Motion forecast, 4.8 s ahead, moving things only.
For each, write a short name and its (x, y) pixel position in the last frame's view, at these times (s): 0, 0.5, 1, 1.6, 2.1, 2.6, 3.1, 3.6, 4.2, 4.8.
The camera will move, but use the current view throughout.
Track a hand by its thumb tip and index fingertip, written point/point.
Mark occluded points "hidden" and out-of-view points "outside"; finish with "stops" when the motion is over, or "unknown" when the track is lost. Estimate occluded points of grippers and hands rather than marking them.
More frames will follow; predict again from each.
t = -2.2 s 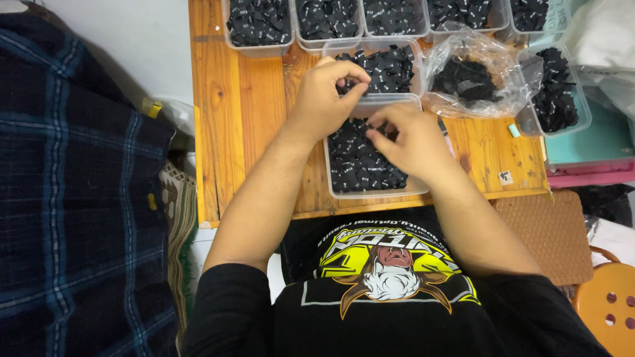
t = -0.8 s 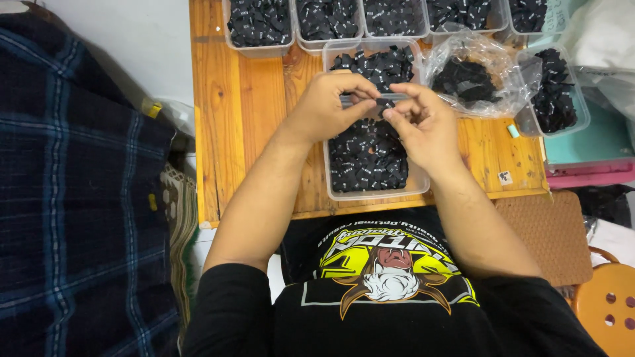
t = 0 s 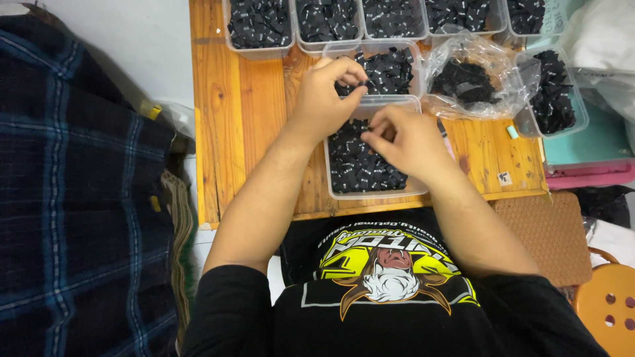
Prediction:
small black fabric label: hidden hidden hidden hidden hidden (369, 123) (378, 105) (377, 105) hidden hidden
left hand: (364, 89)/(366, 82) (365, 85)/(364, 81) (370, 92)/(372, 95) (381, 115)/(375, 118) (369, 110)/(368, 109) (365, 82)/(361, 92) (375, 103)/(370, 106) (368, 98)/(368, 99) (357, 75)/(353, 86) (360, 90)/(377, 71)
right hand: (364, 138)/(372, 129) (370, 152)/(376, 147) (361, 146)/(364, 139) (376, 120)/(381, 118) (374, 125)/(379, 120) (368, 130)/(378, 133) (380, 114)/(380, 107) (377, 117)/(389, 120) (359, 147)/(376, 147) (367, 131)/(378, 135)

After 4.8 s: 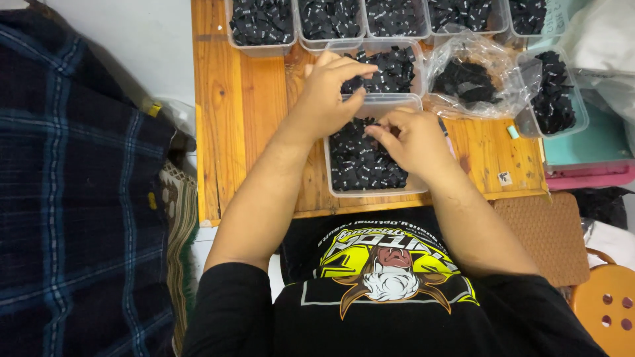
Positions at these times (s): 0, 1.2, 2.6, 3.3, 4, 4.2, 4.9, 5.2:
left hand: (362, 88)/(379, 70) (361, 79)/(361, 88) (361, 77)/(363, 71) (383, 119)/(379, 109) (379, 104)/(380, 104) (382, 107)/(379, 104) (372, 93)/(380, 90) (359, 75)/(368, 69)
right hand: (368, 130)/(380, 134) (365, 145)/(362, 137) (360, 160)/(350, 129) (384, 114)/(380, 112) (385, 112)/(386, 101) (385, 115)/(388, 96) (381, 120)/(387, 98) (374, 127)/(384, 122)

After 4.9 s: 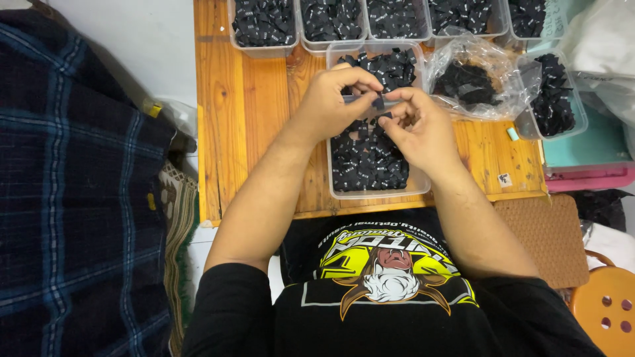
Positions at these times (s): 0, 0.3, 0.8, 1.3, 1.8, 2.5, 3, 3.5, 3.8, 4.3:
small black fabric label: hidden (377, 122) (381, 109) hidden hidden hidden hidden hidden hidden hidden
small black fabric label: hidden hidden hidden hidden hidden (381, 112) (366, 86) hidden hidden hidden
left hand: (373, 94)/(382, 91) (361, 76)/(369, 70) (381, 105)/(385, 101) (372, 93)/(379, 93) (369, 98)/(378, 102) (378, 115)/(376, 113) (369, 91)/(371, 83) (371, 88)/(379, 87) (381, 122)/(383, 107) (380, 108)/(381, 97)
right hand: (382, 120)/(388, 99) (375, 128)/(385, 123) (377, 124)/(390, 114) (373, 131)/(379, 127) (367, 136)/(371, 132) (386, 115)/(386, 112) (379, 127)/(378, 125) (375, 131)/(374, 131) (383, 117)/(384, 113) (386, 113)/(391, 99)

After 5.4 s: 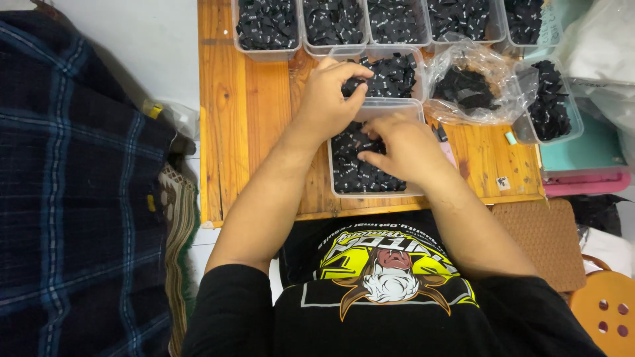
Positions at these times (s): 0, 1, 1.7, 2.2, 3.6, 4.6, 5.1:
left hand: (363, 85)/(373, 75) (383, 116)/(385, 102) (367, 95)/(379, 95) (389, 119)/(383, 109) (366, 83)/(373, 76) (380, 115)/(380, 114) (379, 110)/(380, 111)
right hand: (361, 157)/(364, 133) (386, 114)/(386, 113) (371, 137)/(369, 137) (386, 114)/(385, 110) (368, 152)/(365, 152) (386, 117)/(386, 113) (382, 122)/(383, 100)

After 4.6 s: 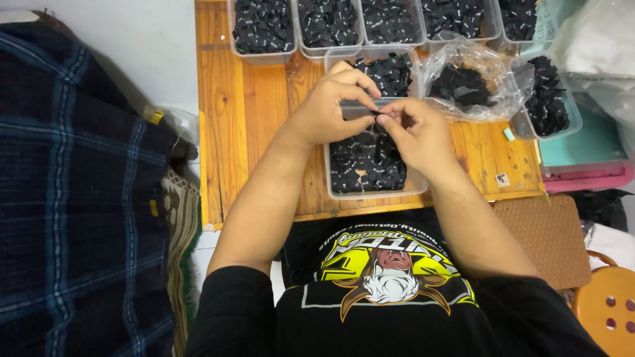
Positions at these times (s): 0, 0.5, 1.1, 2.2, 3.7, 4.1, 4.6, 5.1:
left hand: (376, 116)/(375, 114) (375, 111)/(375, 111) (367, 87)/(364, 95) (381, 121)/(377, 118) (366, 85)/(365, 81) (361, 91)/(362, 91) (358, 100)/(362, 103) (363, 103)/(364, 100)
right hand: (382, 117)/(382, 113) (378, 123)/(378, 101) (382, 116)/(383, 102) (374, 127)/(387, 108) (592, 330)/outside (504, 283)/(533, 307) (424, 235)/(465, 229) (372, 168)/(372, 161)

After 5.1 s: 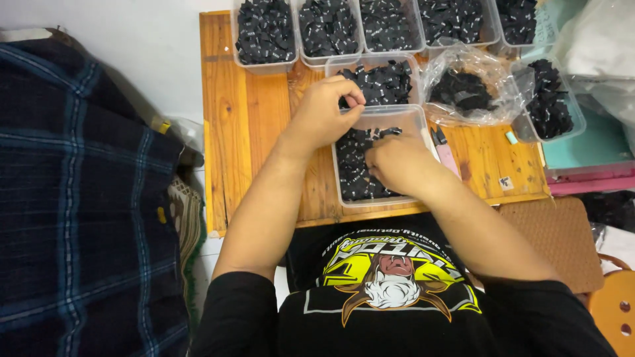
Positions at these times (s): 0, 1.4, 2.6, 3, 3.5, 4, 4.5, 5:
small black fabric label: hidden (373, 117) (348, 86) hidden hidden hidden hidden hidden
small black fabric label: hidden hidden hidden hidden hidden (360, 144) (357, 158) (367, 117)
left hand: (361, 109)/(362, 106) (374, 122)/(374, 116) (354, 93)/(352, 82) (353, 91)/(350, 83) (354, 92)/(356, 88) (356, 95)/(358, 93) (356, 96)/(358, 94) (366, 131)/(365, 113)
right hand: (373, 173)/(372, 166) (376, 122)/(380, 120) (370, 145)/(359, 134) (371, 161)/(350, 151) (361, 160)/(356, 157) (364, 147)/(354, 143) (365, 157)/(353, 158) (362, 125)/(363, 111)

